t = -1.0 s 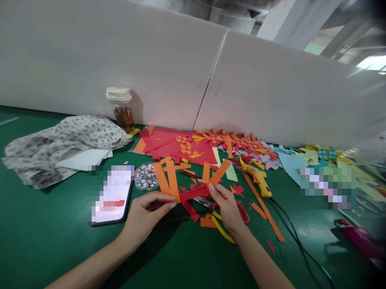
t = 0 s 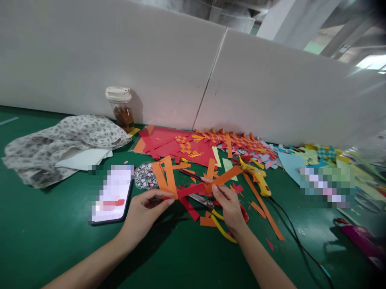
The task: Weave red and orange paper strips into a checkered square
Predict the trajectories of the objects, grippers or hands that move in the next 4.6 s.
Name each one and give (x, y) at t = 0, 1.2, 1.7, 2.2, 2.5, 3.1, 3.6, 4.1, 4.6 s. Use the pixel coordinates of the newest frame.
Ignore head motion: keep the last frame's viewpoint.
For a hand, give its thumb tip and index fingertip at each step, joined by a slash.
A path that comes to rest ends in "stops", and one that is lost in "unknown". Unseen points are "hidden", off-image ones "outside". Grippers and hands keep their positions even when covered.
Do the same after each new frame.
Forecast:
red and orange paper weave: (176, 189) (178, 194) (177, 192) (179, 195) (181, 198) (180, 197) (179, 196) stops
folded orange paper strip: (222, 178) (218, 179) (219, 179) (211, 177) (209, 177) (216, 177) stops
left hand: (172, 201)/(171, 198) (174, 206)/(175, 205) (173, 203)/(173, 200) (175, 208)/(175, 205) (178, 212)/(179, 211) (177, 211)/(175, 207) (176, 208)/(174, 205) stops
right hand: (212, 185)/(201, 181) (209, 187)/(202, 197) (211, 188)/(199, 189) (211, 186)/(199, 183) (212, 187)/(199, 181) (216, 185)/(202, 178) stops

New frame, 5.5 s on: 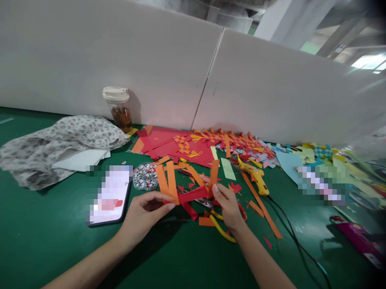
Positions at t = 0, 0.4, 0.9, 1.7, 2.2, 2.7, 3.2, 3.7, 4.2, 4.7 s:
red and orange paper weave: (176, 193) (177, 195) (176, 195) (177, 195) (178, 196) stops
folded orange paper strip: (213, 177) (210, 177) (197, 179) (190, 184) (193, 192) (198, 195) (195, 197) (197, 197) (186, 188) (186, 186)
left hand: (173, 206)/(171, 203) (174, 207)/(173, 204) (174, 207)/(174, 205) (172, 208)/(175, 208) (174, 211)/(178, 211) (174, 211)/(179, 212) (176, 213)/(182, 214) (177, 217)/(187, 219) (178, 215)/(185, 211) (176, 211)/(176, 209)
right hand: (212, 185)/(200, 178) (209, 187)/(196, 184) (201, 190)/(190, 186) (196, 195)/(197, 176) (194, 201)/(198, 200) (191, 202)/(192, 201) (187, 202)/(191, 203) (188, 201)/(192, 203) (187, 205)/(189, 195) (190, 202)/(186, 200)

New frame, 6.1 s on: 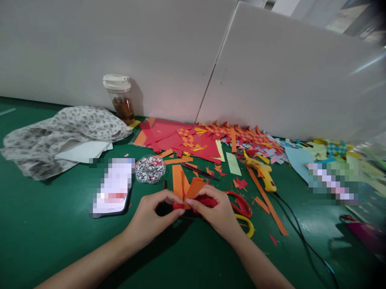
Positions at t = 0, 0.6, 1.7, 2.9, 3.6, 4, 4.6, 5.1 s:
folded orange paper strip: (194, 189) (196, 190) (195, 197) (186, 190) (189, 195) (196, 188) (201, 193) (201, 191)
right hand: (188, 200)/(192, 202) (190, 199)/(193, 199) (188, 204)/(192, 205) (186, 200)/(189, 201) (197, 191)/(193, 182) (193, 205)/(195, 196) (190, 206)/(189, 199) (189, 203)/(194, 196)

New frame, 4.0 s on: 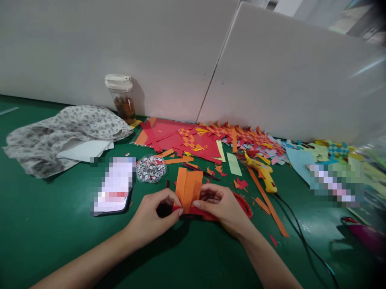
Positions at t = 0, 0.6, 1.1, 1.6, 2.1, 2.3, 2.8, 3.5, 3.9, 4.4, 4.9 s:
red and orange paper weave: (186, 196) (185, 196) (184, 195) (184, 194) (182, 193) (181, 192) (180, 188) (177, 197) (177, 198) (184, 188) (183, 189)
folded orange paper strip: (197, 188) (202, 193) (202, 191) (196, 185) (198, 189) (197, 190) (190, 182) (187, 188) (188, 188) (198, 180) (197, 182)
left hand: (180, 209)/(180, 210) (180, 208)/(181, 209) (181, 209)/(180, 210) (181, 208)/(179, 209) (182, 207)/(179, 206) (180, 206)/(178, 207) (179, 203)/(174, 206) (178, 201)/(175, 204) (179, 202)/(174, 206) (177, 197)/(181, 196) (180, 204)/(184, 197)
right hand: (194, 204)/(196, 196) (190, 205)/(190, 199) (190, 203)/(195, 195) (191, 201)/(197, 195) (192, 201)/(197, 199) (191, 200)/(196, 197) (186, 204)/(189, 192) (185, 210)/(188, 200) (183, 213)/(186, 198) (189, 199)/(195, 189) (189, 203)/(195, 190)

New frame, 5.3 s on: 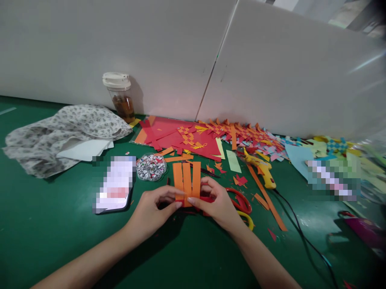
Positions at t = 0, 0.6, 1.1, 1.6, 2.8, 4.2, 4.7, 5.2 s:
folded orange paper strip: (196, 180) (196, 181) (197, 178) (197, 179) (195, 184) (198, 181) (198, 188) (196, 186)
left hand: (181, 203)/(184, 197) (182, 204)/(188, 202) (180, 201)/(185, 202) (182, 201)/(186, 197) (179, 196)/(183, 196) (183, 204)/(189, 199) stops
right hand: (189, 198)/(195, 187) (189, 198)/(193, 189) (191, 195)/(194, 188) (191, 195)/(194, 189) (187, 204)/(193, 190) (191, 196)/(192, 190) (191, 197)/(192, 196) (191, 200)/(197, 198)

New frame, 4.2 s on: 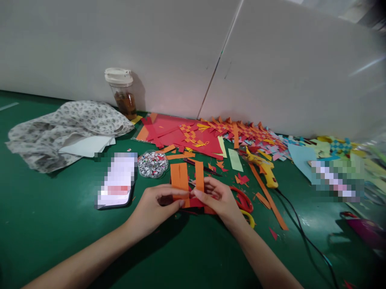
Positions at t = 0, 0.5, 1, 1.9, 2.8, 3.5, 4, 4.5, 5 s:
folded orange paper strip: (200, 178) (200, 185) (198, 184) (197, 179) (197, 183) (196, 184) (195, 184) (194, 182) (191, 179)
right hand: (193, 193)/(194, 188) (192, 194)/(194, 194) (192, 197)/(199, 195) (192, 194)/(196, 191) (189, 197)/(192, 192) (190, 197)/(192, 196) (190, 198)/(193, 194) (190, 198)/(197, 191) (191, 192)/(195, 187)

